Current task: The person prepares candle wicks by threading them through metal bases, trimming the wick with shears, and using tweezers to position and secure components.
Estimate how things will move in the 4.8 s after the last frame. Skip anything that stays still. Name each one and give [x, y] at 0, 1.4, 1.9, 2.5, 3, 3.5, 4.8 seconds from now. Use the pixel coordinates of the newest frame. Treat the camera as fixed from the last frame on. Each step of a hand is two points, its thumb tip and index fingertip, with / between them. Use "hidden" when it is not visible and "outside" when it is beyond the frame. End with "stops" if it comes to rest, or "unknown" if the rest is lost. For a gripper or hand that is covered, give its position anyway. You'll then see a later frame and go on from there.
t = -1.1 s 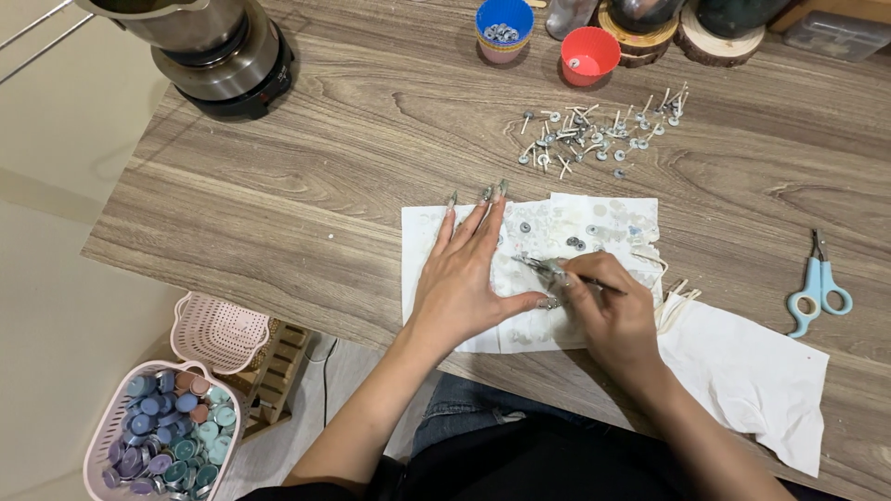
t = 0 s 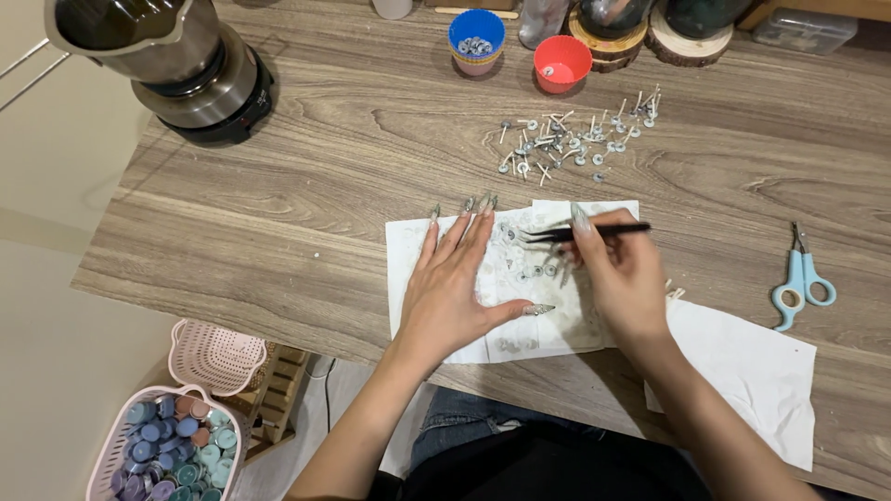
black tweezers: [588, 231] [625, 202] [676, 321] [733, 377] [736, 368] [732, 327] [737, 283]
small round metal wick base: [511, 234] [545, 202] [591, 234] [654, 279] [634, 279] [626, 319] hidden
left hand: [533, 317]/[486, 213] [539, 323]/[487, 217] [557, 257]/[555, 259] [663, 291]/[661, 310] [640, 282]/[632, 293] [626, 266]/[633, 280] [637, 291]/[626, 284]
right hand: [579, 227]/[575, 233] [627, 193]/[618, 207] [665, 309]/[669, 307] [715, 355]/[735, 357] [718, 355]/[717, 341] [739, 321]/[720, 329] [751, 282]/[739, 284]

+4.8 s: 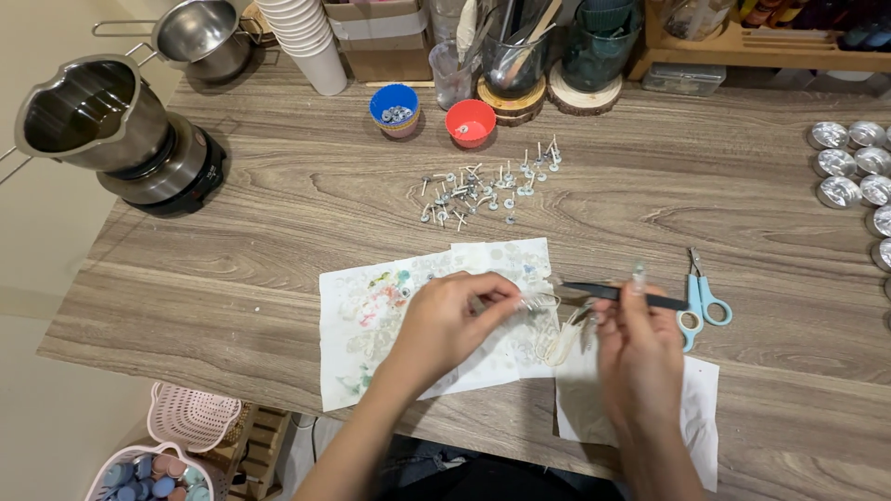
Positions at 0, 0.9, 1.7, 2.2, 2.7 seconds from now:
black tweezers: [622, 294] [752, 320] [490, 289] [536, 299] [578, 318]
small round metal wick base: hidden [455, 302] [455, 302] [468, 300] [480, 297]
left hand: [521, 306]/[518, 302] [617, 367]/[617, 348] [385, 289]/[377, 266] [458, 310]/[476, 290] [447, 293]/[480, 287]
right hand: [634, 292]/[624, 294] [777, 323]/[769, 323] [477, 286]/[482, 294] [537, 291]/[527, 299] [587, 308]/[579, 305]

